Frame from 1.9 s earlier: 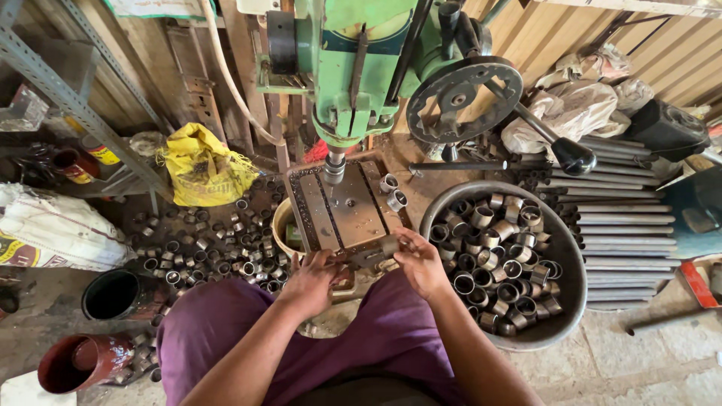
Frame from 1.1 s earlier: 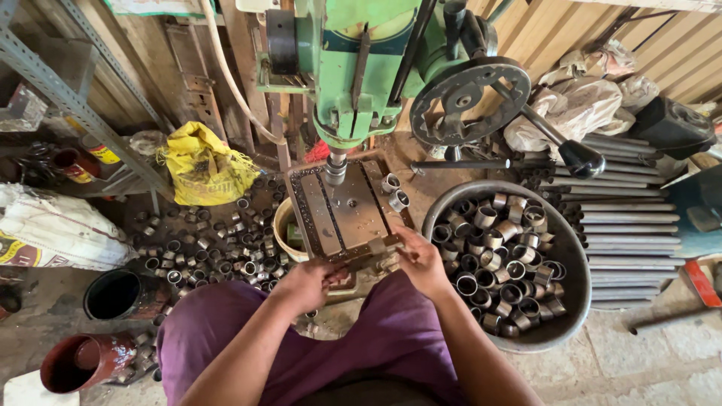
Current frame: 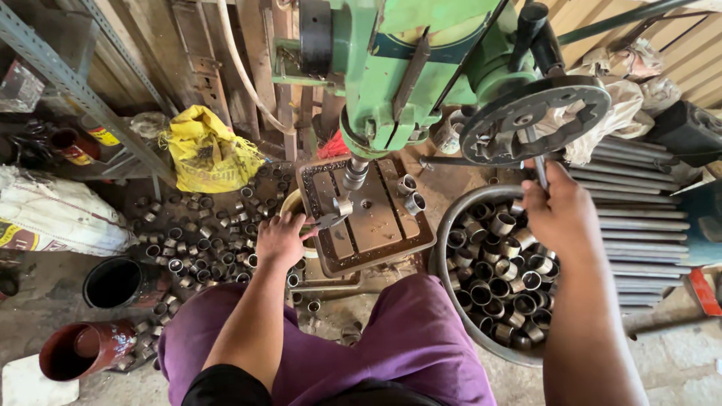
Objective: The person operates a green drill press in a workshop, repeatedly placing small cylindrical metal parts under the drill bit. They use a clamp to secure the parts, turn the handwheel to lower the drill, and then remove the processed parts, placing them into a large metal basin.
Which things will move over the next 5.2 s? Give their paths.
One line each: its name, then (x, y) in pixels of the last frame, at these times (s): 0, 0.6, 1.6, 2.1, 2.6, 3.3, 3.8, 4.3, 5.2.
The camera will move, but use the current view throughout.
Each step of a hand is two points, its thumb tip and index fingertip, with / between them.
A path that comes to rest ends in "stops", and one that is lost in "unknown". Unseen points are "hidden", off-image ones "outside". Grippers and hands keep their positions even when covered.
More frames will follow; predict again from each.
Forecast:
drill press handwheel with feed levers: (532, 120) (533, 122) (531, 123) (538, 124) (536, 124) (550, 133) (542, 133) (536, 133) (525, 126)
right hand: (531, 188)/(531, 168) (520, 186)/(519, 182) (511, 175)/(514, 176) (508, 174)/(514, 168) (504, 173)/(508, 170) (547, 86)/(540, 80) (562, 23)/outside (561, 138)/(548, 117) (523, 171)/(522, 175)

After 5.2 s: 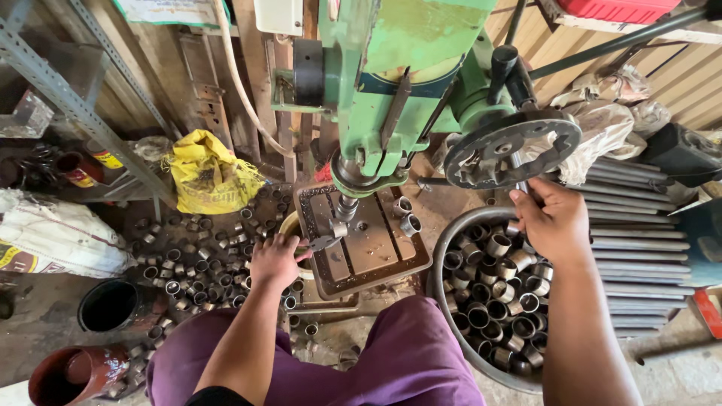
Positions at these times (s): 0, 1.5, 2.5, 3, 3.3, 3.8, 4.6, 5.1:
red-handled locking pliers: (318, 244) (276, 260) (261, 231) (362, 293) (381, 302) (379, 315) stops
drill press handwheel with feed levers: (511, 150) (537, 151) stops
short cylindrical metal sleeve: (338, 229) (300, 242) hidden hidden hidden hidden hidden hidden
short cylindrical metal sleeve: hidden hidden hidden (486, 275) (446, 289) (416, 304) (409, 303) (408, 301)
left hand: (307, 249)/(291, 244) (263, 281)/(263, 277) (273, 270)/(279, 240) (338, 323)/(356, 301) (347, 332)/(365, 301) (344, 343)/(368, 340) (342, 332)/(362, 324) (340, 335)/(357, 325)
right hand: (512, 193)/(512, 196) (491, 310)/(492, 286) (495, 276)/(516, 277) (490, 281)/(497, 267) (459, 288)/(438, 273) (430, 294)/(408, 281) (420, 295)/(404, 267) (418, 292)/(403, 266)

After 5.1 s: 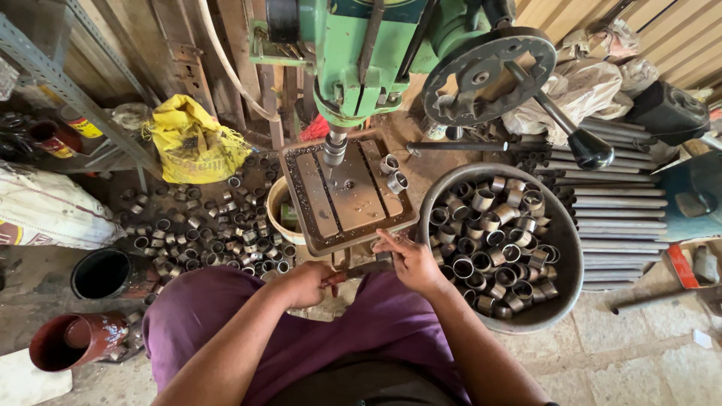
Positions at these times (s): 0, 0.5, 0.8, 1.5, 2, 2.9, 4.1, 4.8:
red-handled locking pliers: (355, 272) (301, 216) (314, 216) (308, 209) stops
drill press handwheel with feed levers: (487, 77) (487, 77) (487, 77) (487, 77) (491, 90) (494, 96) (489, 99) (483, 97)
short cylindrical metal sleeve: (385, 262) (324, 199) (333, 196) (326, 190) (323, 192) stops
left hand: (318, 296)/(336, 287) (298, 223)/(283, 215) (296, 231)/(290, 217) (291, 225)/(286, 207) (299, 219)/(285, 212) (298, 221)/(284, 215) (292, 224)/(285, 211) (298, 220)/(282, 217)
right hand: (395, 253)/(379, 226) (330, 329)/(332, 330) (300, 352)/(304, 356) (361, 278)/(356, 300) (515, 151)/(515, 128) (490, 152)/(490, 142) (481, 147)/(483, 139) (474, 142)/(477, 144)

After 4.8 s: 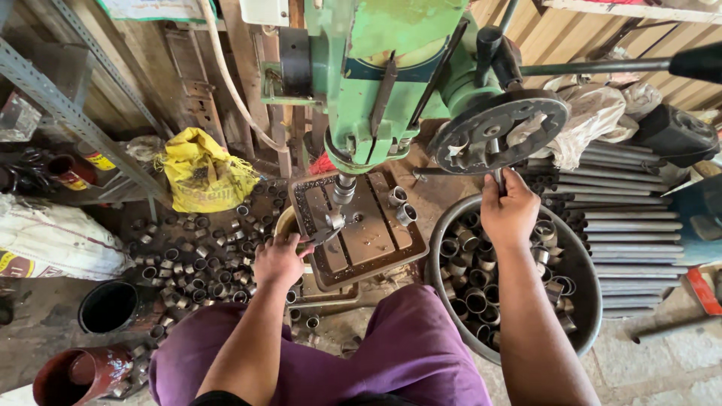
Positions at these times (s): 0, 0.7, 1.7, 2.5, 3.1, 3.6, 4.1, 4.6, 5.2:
red-handled locking pliers: (318, 238) (320, 238) (321, 240) (316, 239) (316, 239) (317, 237) (317, 239) (314, 235) (259, 245)
drill press handwheel with feed levers: (499, 132) (517, 135) (528, 146) (515, 141) (512, 139) (508, 134) stops
short cylindrical metal sleeve: (335, 220) (336, 220) (338, 223) (334, 222) (334, 222) (334, 220) (333, 222) (331, 217) (278, 229)
left hand: (312, 247)/(296, 243) (313, 247)/(298, 240) (313, 248)/(296, 244) (310, 249)/(295, 244) (310, 249)/(294, 243) (309, 245)/(293, 244) (307, 250)/(293, 247) (305, 246)/(289, 239) (250, 267)/(245, 256)
right hand: (490, 175)/(492, 176) (488, 174)/(491, 181) (547, 28)/(528, 22) (510, 188)/(514, 182) (509, 178)/(517, 180) (504, 172)/(503, 169) (516, 185)/(531, 168) (548, 211)/(642, 183) (480, 247)/(492, 236)

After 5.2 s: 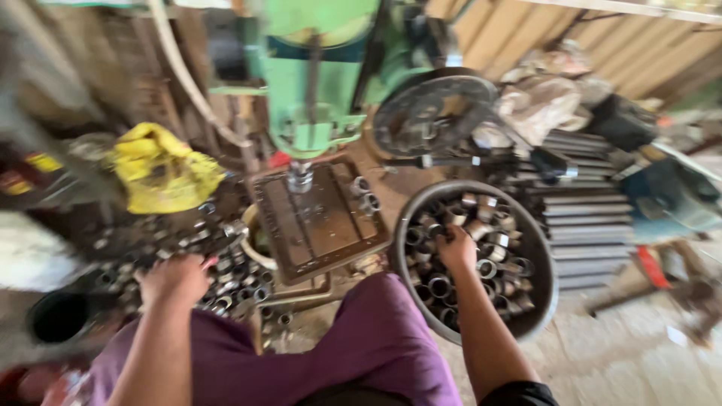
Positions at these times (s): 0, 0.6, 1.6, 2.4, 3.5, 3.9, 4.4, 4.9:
red-handled locking pliers: (217, 248) (194, 241) (318, 274) (321, 273) (267, 244) (224, 238) (280, 248) (275, 242)
short cylindrical metal sleeve: hidden (431, 228) (349, 249) (347, 257) (260, 205) (204, 211) (301, 227) (292, 224)
left hand: (207, 271)/(202, 261) (203, 275)/(205, 251) (285, 309)/(299, 288) (288, 311)/(304, 289) (291, 273)/(289, 255) (252, 241)/(249, 242) (262, 269)/(258, 253) (264, 250)/(253, 246)
right hand: (439, 234)/(450, 223) (424, 235)/(439, 219) (359, 261)/(354, 235) (359, 269)/(345, 246) (301, 302)/(301, 311) (299, 377)/(297, 378) (338, 303)/(328, 285) (502, 206)/(498, 197)

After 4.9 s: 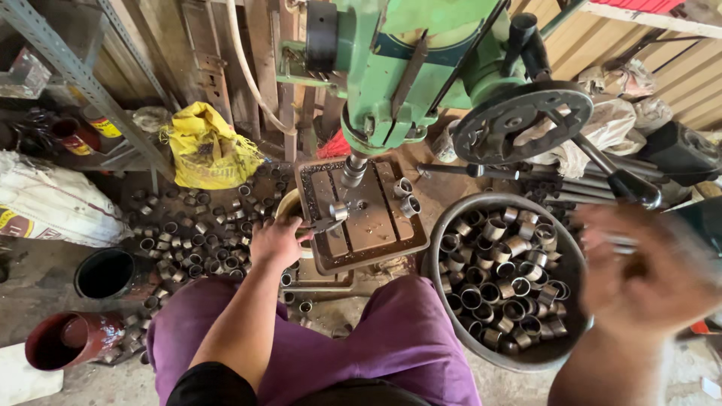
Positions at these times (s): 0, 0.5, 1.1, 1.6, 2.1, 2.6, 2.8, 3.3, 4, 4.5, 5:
drill press handwheel with feed levers: (521, 122) (527, 128) (533, 128) (541, 130) (539, 131) (538, 132) (540, 133) (536, 128) (543, 126) stops
right hand: (601, 223)/(599, 214) (576, 165)/(579, 156) (537, 181)/(539, 172) (514, 177)/(516, 176) (515, 176)/(517, 176) (535, 182)/(536, 178) (530, 182)/(533, 180) (514, 174)/(519, 168) (513, 172)/(518, 162) (510, 171)/(516, 161) (508, 172)/(512, 170)

